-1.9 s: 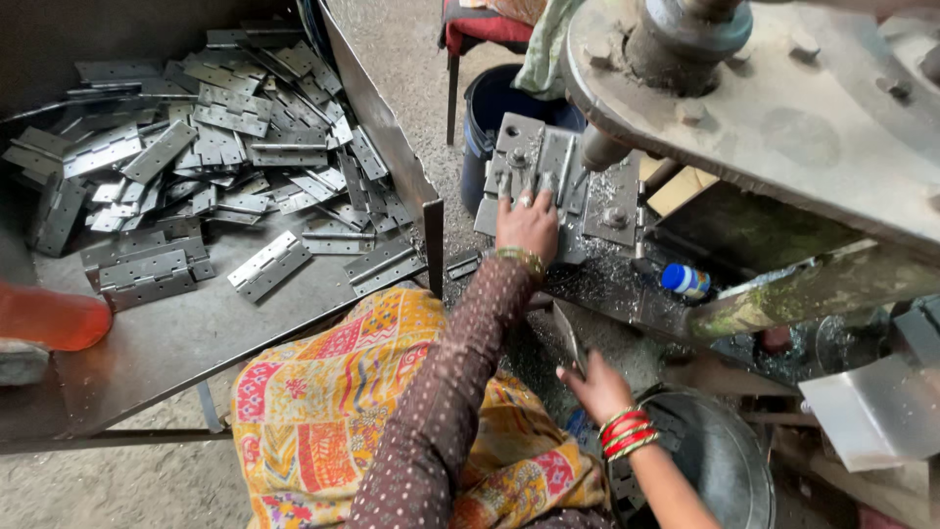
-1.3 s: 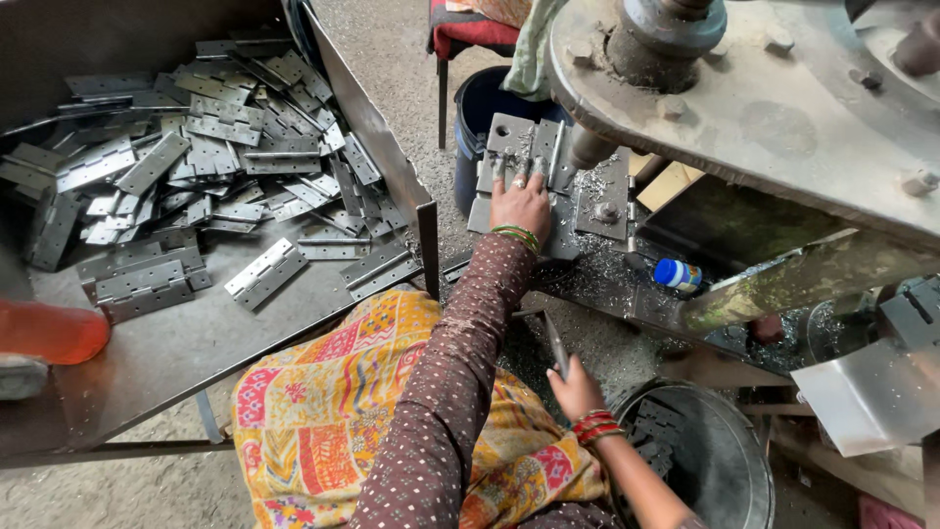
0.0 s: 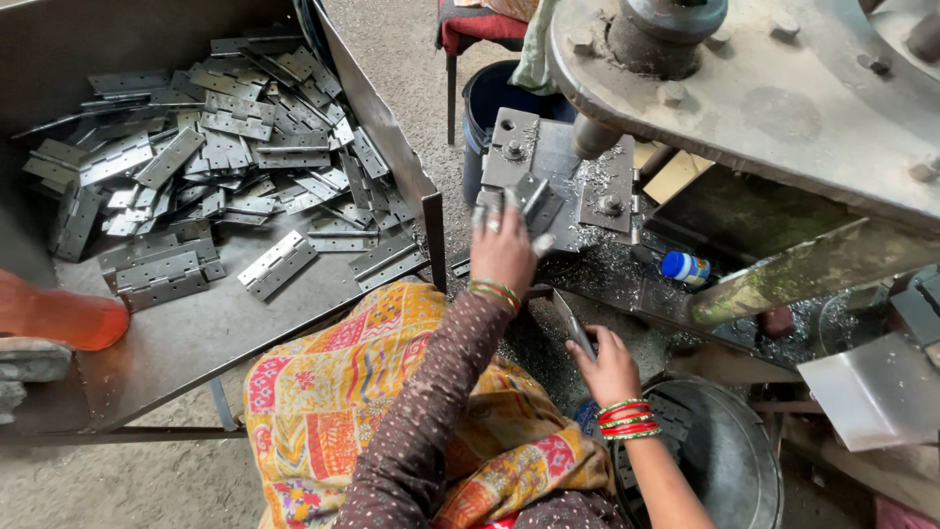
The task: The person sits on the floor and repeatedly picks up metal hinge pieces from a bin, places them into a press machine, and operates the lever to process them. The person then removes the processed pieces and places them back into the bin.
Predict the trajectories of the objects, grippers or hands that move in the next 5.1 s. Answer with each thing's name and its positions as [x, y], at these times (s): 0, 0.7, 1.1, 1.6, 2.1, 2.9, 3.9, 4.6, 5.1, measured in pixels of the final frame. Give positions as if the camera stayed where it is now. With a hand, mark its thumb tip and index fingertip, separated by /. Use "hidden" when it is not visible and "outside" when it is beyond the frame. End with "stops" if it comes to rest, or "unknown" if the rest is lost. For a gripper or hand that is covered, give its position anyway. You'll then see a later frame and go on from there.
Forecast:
metal press lever handle: [573, 325] [555, 337] [567, 330] [573, 331] [560, 341] [562, 334] [576, 321] [590, 323] [588, 323]
steel hinge: [532, 203] [557, 201] [556, 185] [559, 178] [562, 165] [556, 146] [564, 150] stops
left hand: [544, 236]/[515, 213] [549, 238]/[541, 222] [549, 222]/[543, 217] [548, 225]/[544, 215] [552, 219]/[549, 210] [546, 202]/[545, 195] [389, 255]/[368, 229] [294, 276]/[285, 269] [302, 268]/[299, 264]
right hand: [570, 343]/[589, 332] [544, 359]/[564, 356] [565, 366]/[585, 360] [567, 364]/[591, 365] [554, 357]/[570, 352] [555, 361]/[577, 350] [568, 355]/[592, 318] [587, 353]/[610, 322] [584, 353]/[607, 324]

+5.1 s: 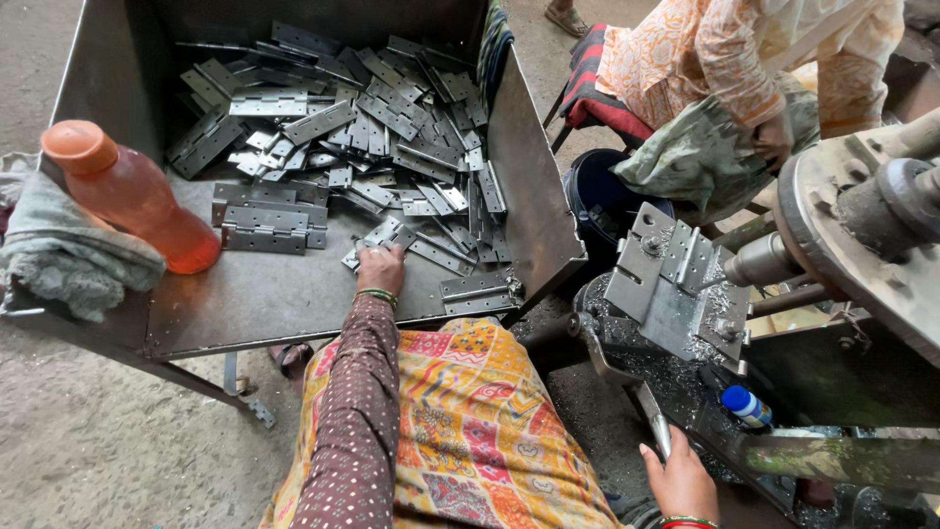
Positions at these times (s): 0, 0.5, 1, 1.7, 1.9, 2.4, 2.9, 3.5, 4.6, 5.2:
metal press lever handle: [655, 419] [660, 416] [654, 418] [655, 417] [656, 414] [657, 423] [658, 418] [642, 413] [608, 424] [601, 417]
steel hinge: [380, 242] [386, 254] [416, 275] [426, 285] [434, 291] [593, 255] [673, 309] [682, 312] [682, 310] [684, 288]
left hand: [394, 256]/[391, 251] [388, 257]/[382, 253] [421, 252]/[387, 212] [433, 275]/[419, 259] [436, 293]/[422, 273] [597, 298]/[608, 283] [660, 352]/[674, 334] [658, 340]/[658, 321] [661, 336]/[658, 320] [662, 321]/[655, 311]
right hand: [644, 446]/[672, 427] [649, 443]/[674, 427] [644, 444]/[668, 426] [645, 444]/[670, 427] [645, 444]/[670, 429] [641, 448]/[673, 430] [642, 447]/[675, 429] [627, 442]/[655, 430] [598, 444]/[621, 435] [590, 435]/[608, 434]

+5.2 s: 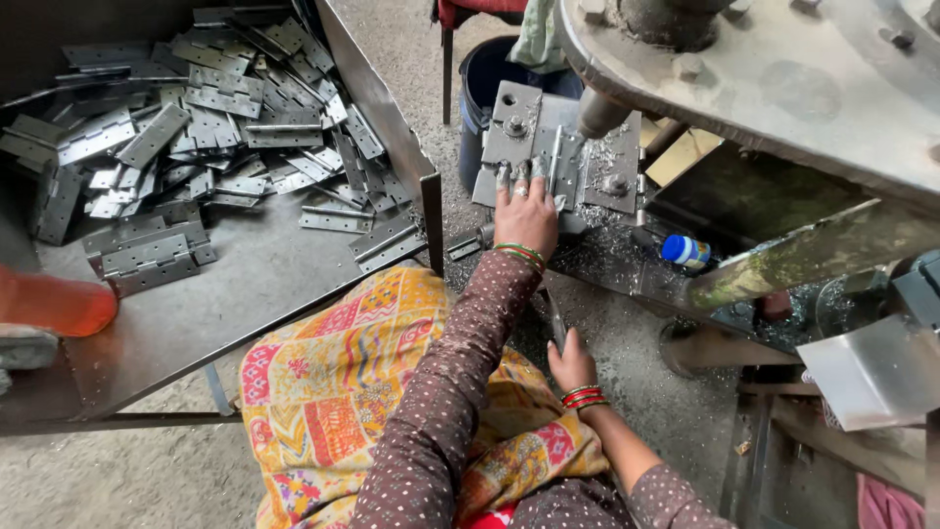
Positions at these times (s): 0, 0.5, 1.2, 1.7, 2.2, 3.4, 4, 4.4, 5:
metal press lever handle: [554, 319] [550, 323] [553, 323] [572, 299] [572, 298] [561, 318] [555, 322] [566, 317] [569, 311]
steel hinge: [554, 165] [558, 149] [562, 125] [557, 204] [524, 183] [553, 183] [556, 186] [555, 167] [560, 144]
left hand: [546, 208]/[541, 200] [549, 192]/[545, 185] [546, 169]/[545, 167] [548, 244]/[550, 219] [576, 190]/[578, 171] [552, 217]/[544, 201] [547, 214]/[541, 206] [551, 196]/[544, 189] [555, 188]/[550, 182]
right hand: [547, 339]/[566, 332] [546, 344]/[566, 336] [543, 342]/[561, 338] [584, 316]/[595, 304] [586, 320]/[596, 310] [557, 343]/[574, 339] [547, 342]/[561, 343] [561, 342]/[580, 346] [565, 342]/[585, 344]

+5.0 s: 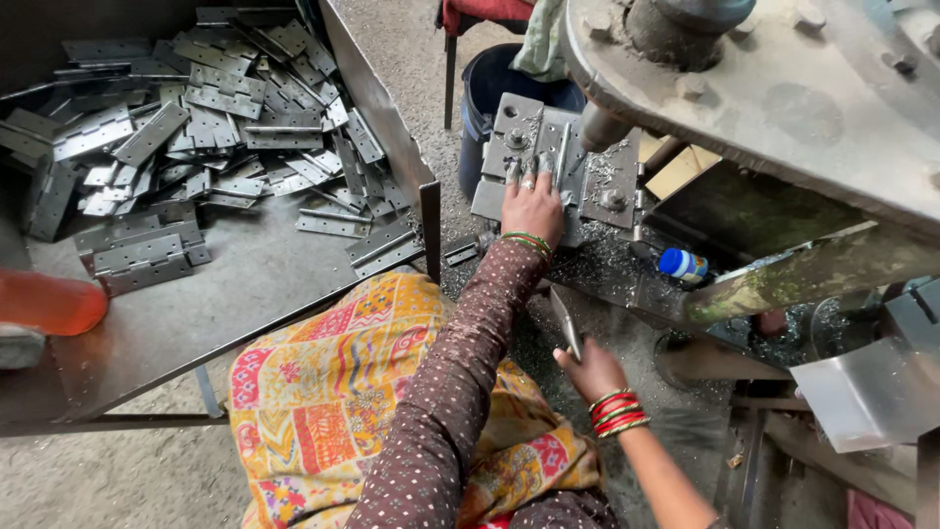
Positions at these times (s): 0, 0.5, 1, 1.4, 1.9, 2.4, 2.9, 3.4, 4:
steel hinge: [385, 248] [385, 248] [385, 248] [385, 248] [385, 248] [403, 256] [403, 254] [386, 264] [438, 184]
left hand: [553, 201]/[548, 195] [551, 199]/[548, 195] [552, 189]/[548, 182] [552, 187]/[548, 183] [421, 235]/[408, 206] [388, 246]/[385, 221] [367, 257]/[370, 252] [363, 275]/[364, 271] [401, 197]/[394, 180]

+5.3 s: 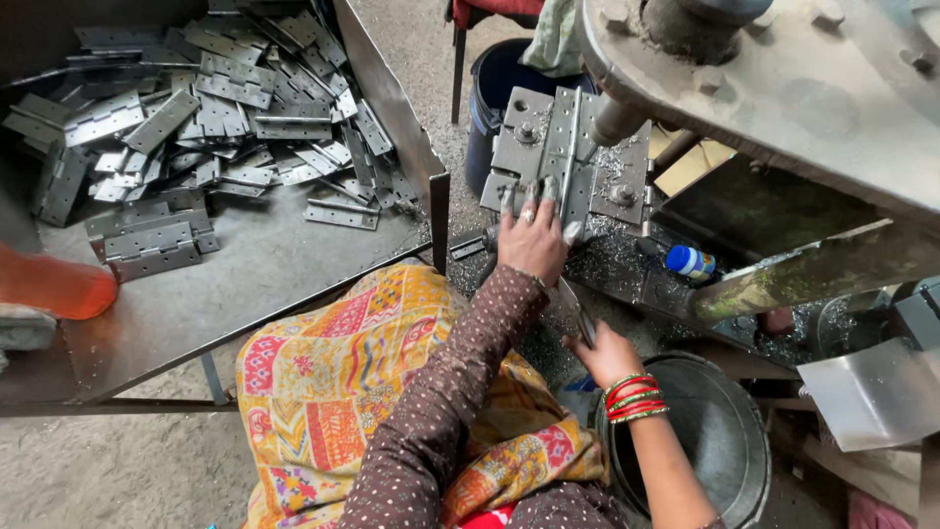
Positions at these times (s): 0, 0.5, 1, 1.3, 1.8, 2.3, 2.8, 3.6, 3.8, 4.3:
metal press lever handle: [576, 313] [554, 334] [556, 331] [572, 319] [559, 332] [553, 334] [572, 312] stops
steel hinge: [566, 198] [561, 196] [565, 173] [569, 163] [567, 153] [574, 136] [556, 198] [521, 179] [535, 181] [561, 193]
left hand: [560, 230]/[551, 215] [550, 236]/[545, 220] [554, 212]/[550, 198] [556, 210]/[552, 200] [557, 201]/[558, 193] [556, 179]/[556, 177] [545, 255]/[551, 234] [554, 198]/[553, 173] [516, 206]/[505, 174] [554, 236]/[546, 216]
right hand: [567, 341]/[595, 330] [548, 357]/[564, 353] [550, 350]/[565, 351] [563, 348]/[579, 350] [548, 353]/[562, 352] [542, 347]/[557, 346] [571, 325]/[592, 309] [573, 330]/[595, 314] [572, 334]/[595, 317] [567, 340]/[591, 322]

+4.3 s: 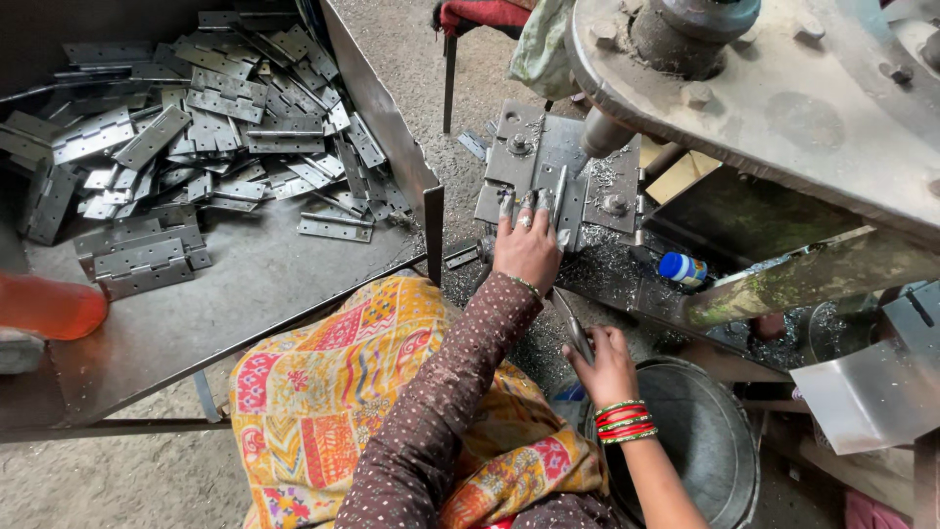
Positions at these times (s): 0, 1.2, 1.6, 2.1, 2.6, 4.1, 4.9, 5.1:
metal press lever handle: [571, 326] [553, 336] [562, 341] [570, 328] [568, 339] [583, 330] [556, 355] [546, 364]
steel hinge: [558, 201] [557, 178] [563, 162] [565, 143] [563, 151] [575, 150] stops
left hand: [552, 245]/[543, 225] [545, 221]/[542, 213] [557, 206]/[551, 189] [553, 190]/[551, 185] [553, 185]/[549, 188] [524, 251]/[524, 228] [372, 312]/[368, 288] [359, 304]/[357, 285]
right hand: [567, 349]/[591, 330] [548, 359]/[559, 357] [557, 363]/[571, 365] [563, 356]/[583, 357] [557, 360]/[574, 363] [575, 360]/[594, 360] [367, 275]/[339, 229] [359, 168]/[342, 111]

